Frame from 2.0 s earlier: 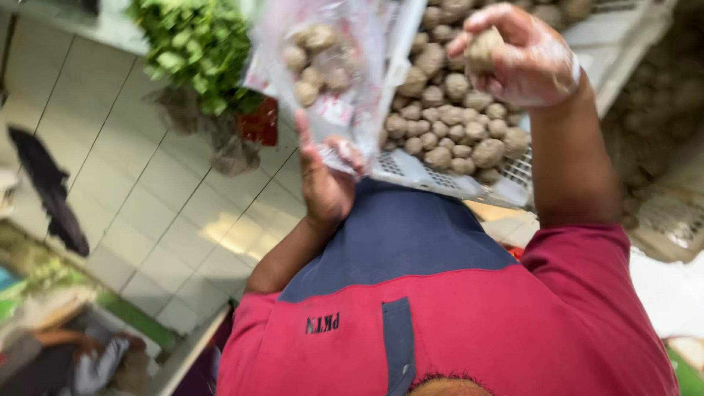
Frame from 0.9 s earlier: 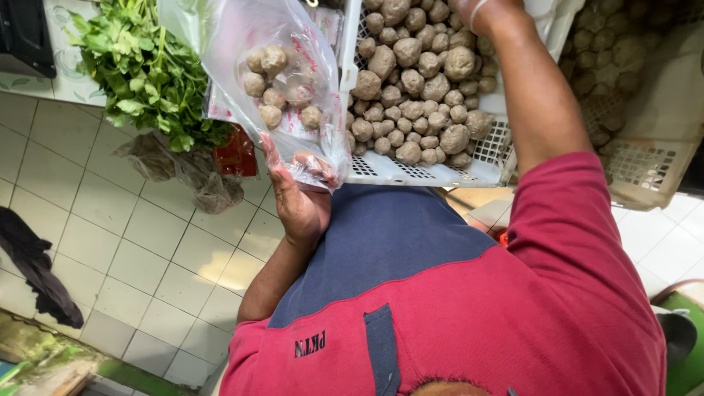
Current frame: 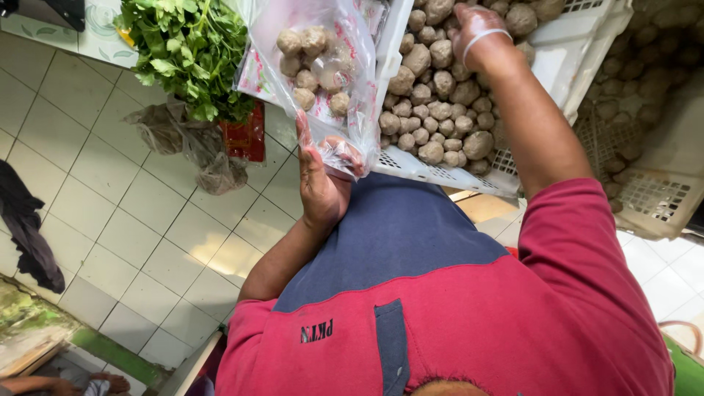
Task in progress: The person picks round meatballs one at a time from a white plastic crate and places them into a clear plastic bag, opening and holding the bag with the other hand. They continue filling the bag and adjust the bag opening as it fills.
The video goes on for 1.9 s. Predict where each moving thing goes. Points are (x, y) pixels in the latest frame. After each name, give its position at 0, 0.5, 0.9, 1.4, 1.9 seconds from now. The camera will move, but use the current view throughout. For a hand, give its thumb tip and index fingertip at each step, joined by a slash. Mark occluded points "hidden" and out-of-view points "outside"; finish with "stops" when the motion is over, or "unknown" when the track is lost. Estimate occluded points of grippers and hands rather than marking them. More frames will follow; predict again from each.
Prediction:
clear plastic bag of meatballs: (316, 73) (316, 69) (316, 63) stops
round meatball: hidden (464, 55) (339, 93) hidden hidden
right hand: (449, 29)/(457, 13) (482, 10)/(449, 31) (342, 119)/(324, 89) outside unknown

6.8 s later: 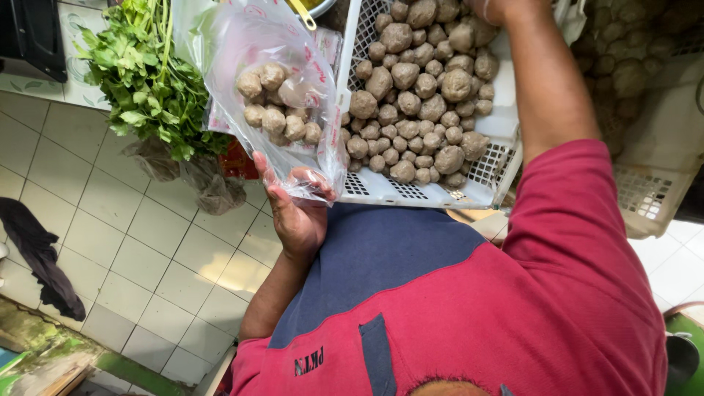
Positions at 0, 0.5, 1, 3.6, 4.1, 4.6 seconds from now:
clear plastic bag of meatballs: (275, 99) (273, 105) (272, 118) (265, 112) (272, 108) (274, 105)
left hand: (269, 193)/(256, 151) (267, 190)/(259, 145) (264, 194)/(253, 150) (251, 198)/(241, 157) (258, 201)/(245, 161) (258, 201)/(246, 162)
right hand: (498, 17)/(490, 3) (440, 58)/(416, 40) (472, 36)/(463, 23) unknown

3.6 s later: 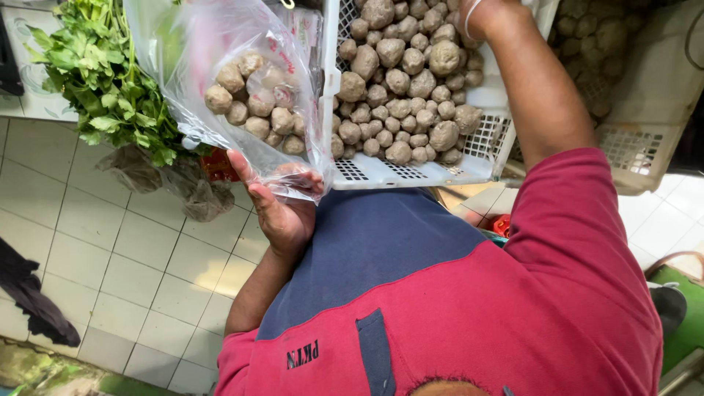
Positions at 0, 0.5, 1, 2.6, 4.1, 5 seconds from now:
clear plastic bag of meatballs: (253, 97) (254, 100) (254, 96) (266, 97) (282, 95) (291, 61)
left hand: (250, 193)/(231, 150) (257, 195)/(237, 154) (257, 194)/(237, 155) (251, 197)/(236, 152) (239, 193)/(222, 150) outside

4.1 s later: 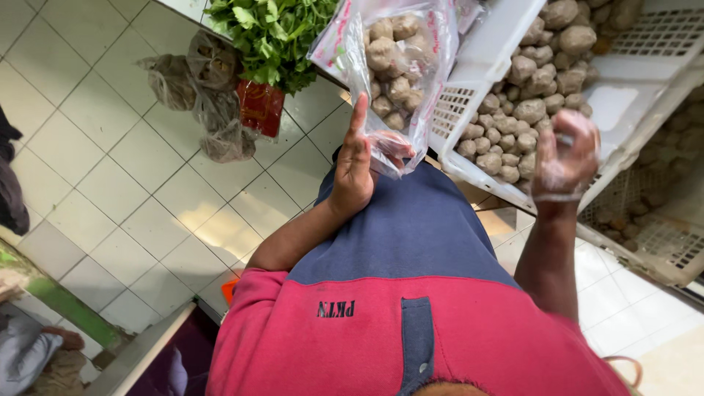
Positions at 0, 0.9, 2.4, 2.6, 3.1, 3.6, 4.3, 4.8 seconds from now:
clear plastic bag of meatballs: (398, 72) (407, 45) (269, 244) (243, 255) (198, 275) stops
left hand: (364, 141)/(358, 95) outside (237, 264)/(244, 267) (201, 277)/(211, 278) (175, 282)/(183, 287) (290, 251)/(285, 248) (337, 174)/(333, 167) (437, 86)/(446, 81)
right hand: (544, 132)/(554, 121) (545, 168)/(555, 162) (503, 181)/(517, 171) (422, 205)/(431, 197) (397, 222)/(406, 219) (425, 253)/(434, 252) (495, 238)/(497, 233) (505, 254)/(502, 253)

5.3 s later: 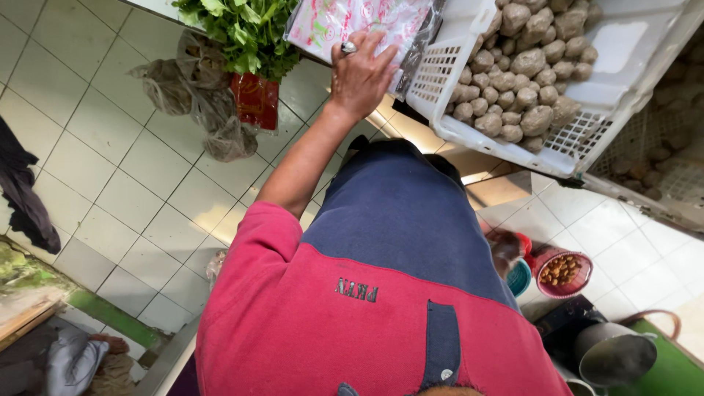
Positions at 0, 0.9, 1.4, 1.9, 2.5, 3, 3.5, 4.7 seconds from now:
empty clear plastic bag with red print: hidden hidden hidden (363, 11) outside outside outside outside
left hand: (394, 70)/(394, 47) (404, 24)/(397, 18) (384, 21)/(378, 9) (388, 18)/(379, 3) (382, 4)/(377, 1) outside outside outside
right hand: (520, 233)/(520, 232) (568, 141)/(579, 137) (565, 135)/(577, 132) (568, 134)/(579, 131) (556, 131)/(566, 131) (556, 133)/(567, 132) (559, 133)/(569, 133) (574, 113)/(586, 109)

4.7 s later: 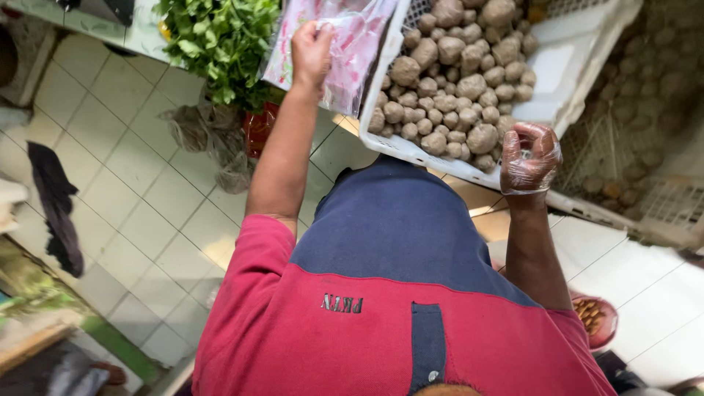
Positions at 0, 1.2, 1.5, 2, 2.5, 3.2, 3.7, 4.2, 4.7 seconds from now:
empty clear plastic bag with red print: (341, 38) (327, 35) (324, 42) (328, 30) (489, 70) (401, 157) (377, 159) (355, 155) (316, 170)
left hand: (333, 28)/(336, 35) (336, 46)/(330, 41) (342, 45)/(341, 40) (347, 53)/(334, 43) (342, 43)/(338, 31) (363, 162)/(367, 136) (292, 237)/(319, 184) (316, 196)/(289, 153) (287, 164)/(288, 147)
right hand: (506, 130)/(514, 125) (341, 54)/(343, 50) (346, 40)/(347, 37) outside outside (463, 185)/(467, 139) (448, 143)/(432, 135) (420, 147)/(391, 128) (363, 161)/(340, 143)

